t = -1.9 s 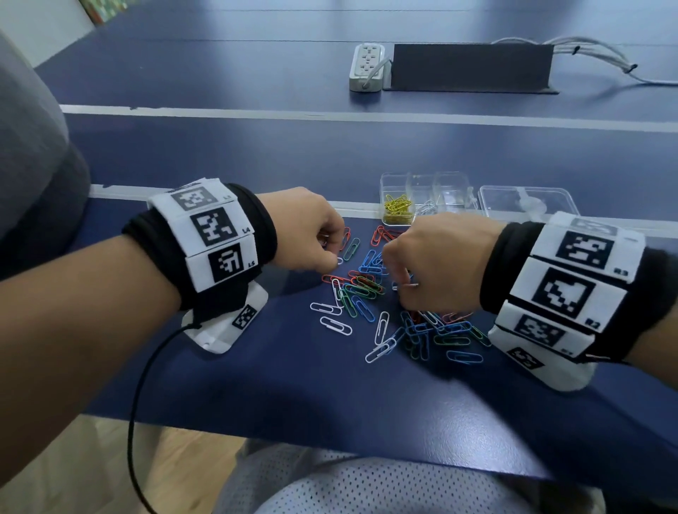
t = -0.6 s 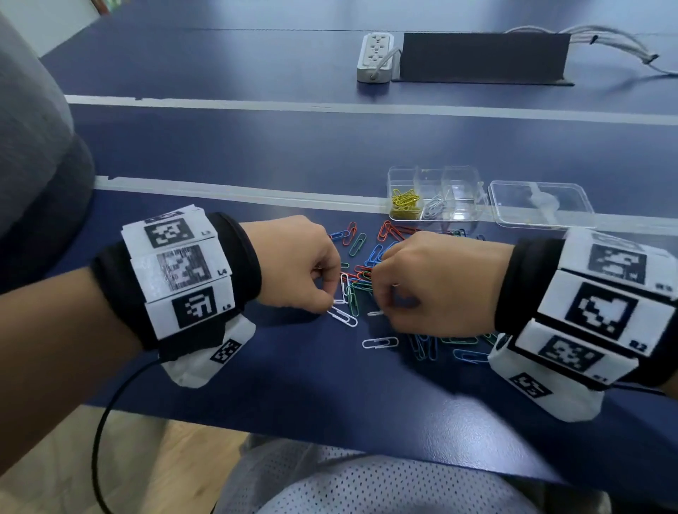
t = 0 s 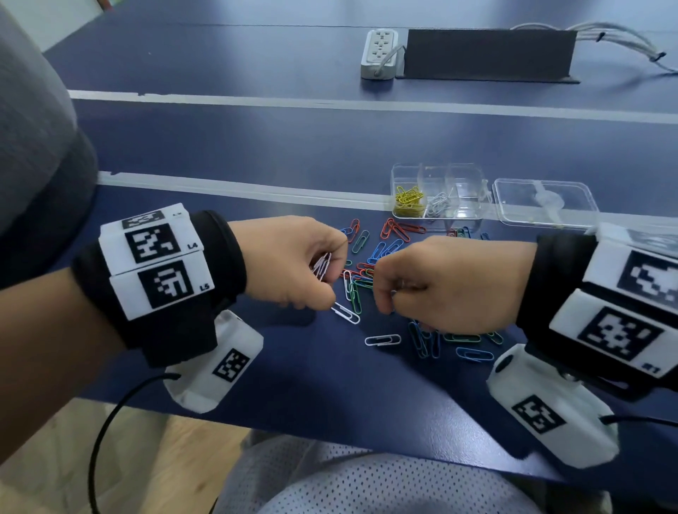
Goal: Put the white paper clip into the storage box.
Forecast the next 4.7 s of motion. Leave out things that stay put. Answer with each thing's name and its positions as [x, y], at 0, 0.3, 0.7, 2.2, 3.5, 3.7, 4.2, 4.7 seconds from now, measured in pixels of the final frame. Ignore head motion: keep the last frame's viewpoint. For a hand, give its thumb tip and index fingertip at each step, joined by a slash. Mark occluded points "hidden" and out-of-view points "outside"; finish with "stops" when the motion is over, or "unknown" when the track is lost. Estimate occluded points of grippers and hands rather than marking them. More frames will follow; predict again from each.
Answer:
white paper clip: [322, 266] [329, 283] [332, 292] hidden hidden hidden hidden hidden
left hand: [329, 299]/[328, 283] [336, 298]/[352, 296] [345, 318]/[356, 304] [455, 170]/[458, 167] [444, 193]/[439, 192] [445, 190]/[440, 190] [447, 173]/[444, 177] [366, 254]/[358, 249]
right hand: [383, 289]/[376, 310] [377, 342]/[376, 340] [374, 332]/[356, 334] [484, 167]/[453, 167] [481, 188]/[436, 196] [484, 183]/[436, 192] [487, 185]/[441, 195] [432, 303]/[437, 303]

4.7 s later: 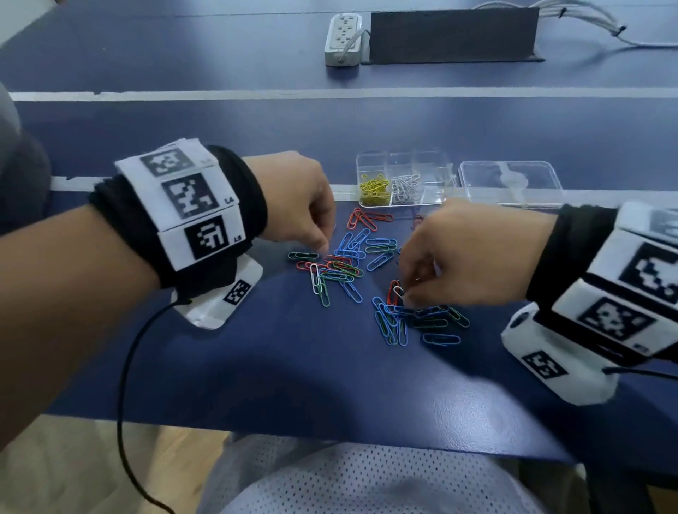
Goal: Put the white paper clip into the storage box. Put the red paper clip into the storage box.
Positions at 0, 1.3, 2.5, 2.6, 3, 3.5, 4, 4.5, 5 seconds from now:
left hand: [332, 246]/[324, 241] [404, 165]/[411, 158] [350, 216]/[348, 214] [335, 209]/[335, 209] [332, 204]/[329, 201] [338, 205]/[324, 208] [340, 202]/[335, 205] [359, 182]/[352, 199] [374, 220]/[366, 219]
right hand: [397, 291]/[404, 290] [419, 159]/[410, 158] [446, 218]/[438, 225] [442, 216]/[426, 224] [386, 215]/[372, 216] [380, 222]/[399, 225] [373, 219]/[341, 223] [397, 200]/[370, 197] [387, 228]/[379, 234]

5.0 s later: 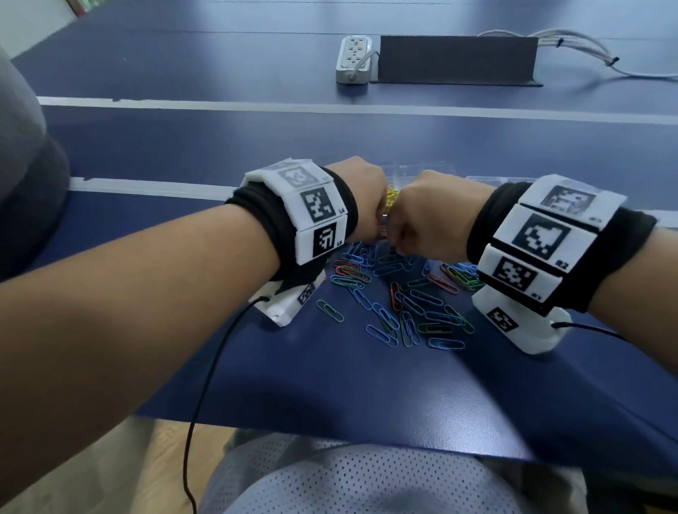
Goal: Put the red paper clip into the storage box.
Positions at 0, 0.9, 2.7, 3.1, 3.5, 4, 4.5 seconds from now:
bunch of red paper clips: hidden hidden [410, 156] [381, 177] stops
left hand: [381, 228]/[373, 227] [312, 241]/[294, 228] unknown
right hand: [395, 235]/[386, 241] [404, 230]/[421, 227] [392, 149]/[398, 159] [387, 147]/[385, 144] [388, 154]/[380, 156] [429, 264]/[423, 264] [448, 252]/[424, 255]

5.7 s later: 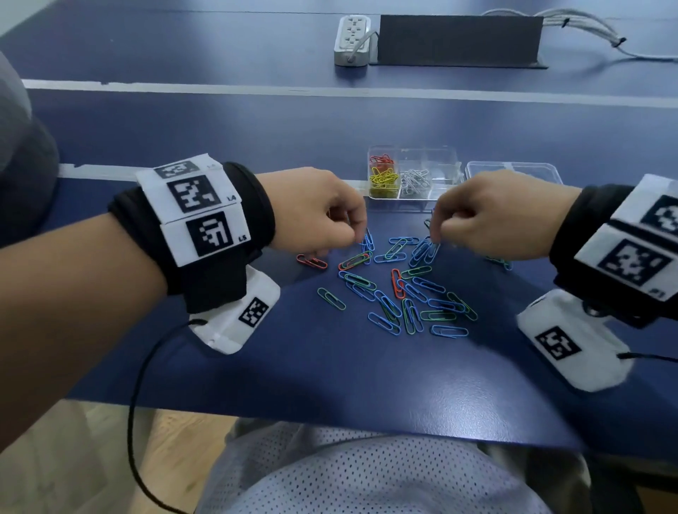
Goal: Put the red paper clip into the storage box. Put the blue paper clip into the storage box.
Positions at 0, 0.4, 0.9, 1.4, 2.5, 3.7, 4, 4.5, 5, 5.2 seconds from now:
red paper clip: [311, 261] [311, 261] [311, 261] [311, 261] [319, 264] [370, 157] hidden hidden hidden hidden
red paper clip: [397, 283] [397, 283] [398, 283] [391, 268] [404, 160] hidden hidden hidden hidden hidden
red paper clip: [354, 261] [357, 260] [360, 260] [358, 247] hidden hidden hidden hidden hidden hidden
left hand: [343, 230]/[361, 244] [358, 253]/[346, 247] [353, 259]/[345, 257] [358, 259]/[360, 251] [318, 252]/[330, 247] [363, 155]/[379, 158] [384, 148]/[391, 153] [391, 146]/[413, 137] [373, 138]/[397, 155] [375, 142]/[402, 158]
right hand: [447, 225]/[438, 243] [384, 272]/[425, 256] [389, 288]/[400, 270] [387, 272]/[391, 259] [406, 156]/[388, 154] [404, 124]/[379, 129] [441, 137]/[417, 142] [451, 151]/[430, 155] [448, 152]/[426, 158] [453, 154]/[430, 161]

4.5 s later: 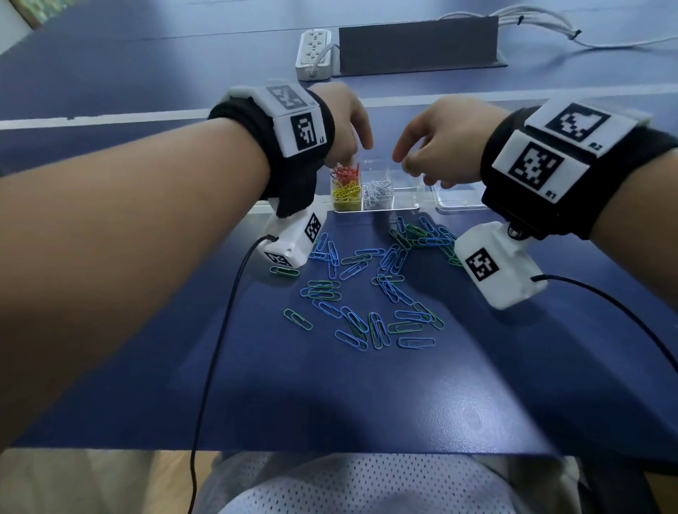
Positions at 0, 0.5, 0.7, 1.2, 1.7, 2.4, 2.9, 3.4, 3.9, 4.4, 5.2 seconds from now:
bunch of blue paper clips: hidden hidden hidden hidden hidden hidden hidden [446, 234] [469, 228] [493, 223] [495, 221]
bunch of blue paper clips: hidden hidden hidden hidden hidden hidden [280, 242] [283, 241] hidden hidden [322, 242]
left hand: [350, 158]/[372, 147] [329, 153]/[355, 167] [332, 156]/[362, 170] [380, 210]/[384, 212] [395, 221]/[417, 219] [380, 213]/[392, 210] [338, 219]/[348, 225] [288, 241]/[279, 235] [287, 224]/[272, 237] [304, 223]/[315, 236] [326, 236]/[333, 230]
right hand: [406, 159]/[386, 165] [403, 161]/[384, 168] [408, 163]/[389, 170] [431, 240]/[417, 238] [453, 204]/[426, 217] [419, 230]/[419, 234] [430, 211]/[418, 218] [442, 232]/[461, 230] [447, 214]/[468, 227] [474, 210]/[462, 218] [459, 235]/[470, 241]

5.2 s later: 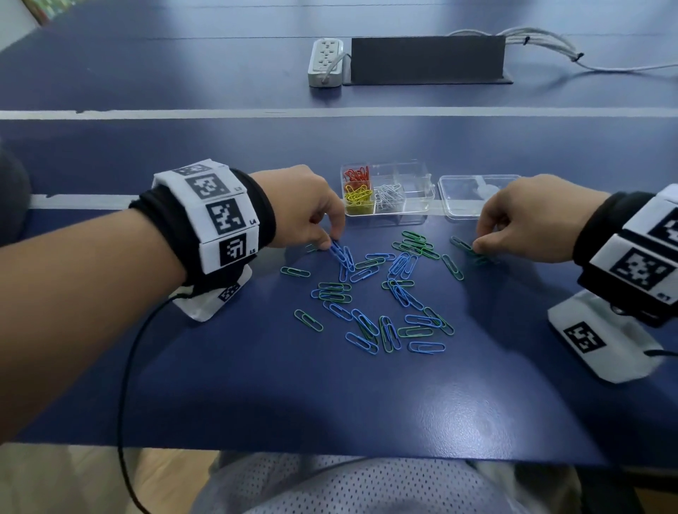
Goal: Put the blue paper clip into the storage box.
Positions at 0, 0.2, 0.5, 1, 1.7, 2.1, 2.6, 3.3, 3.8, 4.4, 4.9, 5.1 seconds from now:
bunch of blue paper clips: [505, 231] [505, 230] [506, 229] [477, 239] [453, 224] [456, 209] [460, 201] [422, 149] [412, 180] stops
bunch of blue paper clips: [335, 245] [341, 236] [356, 228] [347, 219] [388, 214] [393, 216] hidden hidden hidden hidden hidden hidden
left hand: [337, 239]/[344, 234] [332, 230]/[334, 233] [347, 233]/[348, 233] [341, 212]/[351, 226] [430, 244]/[424, 237] [433, 245]/[419, 248] [425, 224]/[402, 218] [389, 146]/[402, 146] [405, 123]/[412, 139] [385, 169]/[391, 168] [393, 175]/[390, 167] [394, 175]/[388, 164]
right hand: [469, 244]/[479, 249] [471, 242]/[485, 253] [473, 224]/[475, 230] [456, 237]/[445, 235] [420, 219]/[418, 209] [437, 196]/[435, 190] [440, 194]/[433, 193] [410, 131]/[408, 136] [413, 123]/[404, 132] [413, 147]/[396, 152] [419, 152]/[399, 153] [415, 156]/[399, 156]

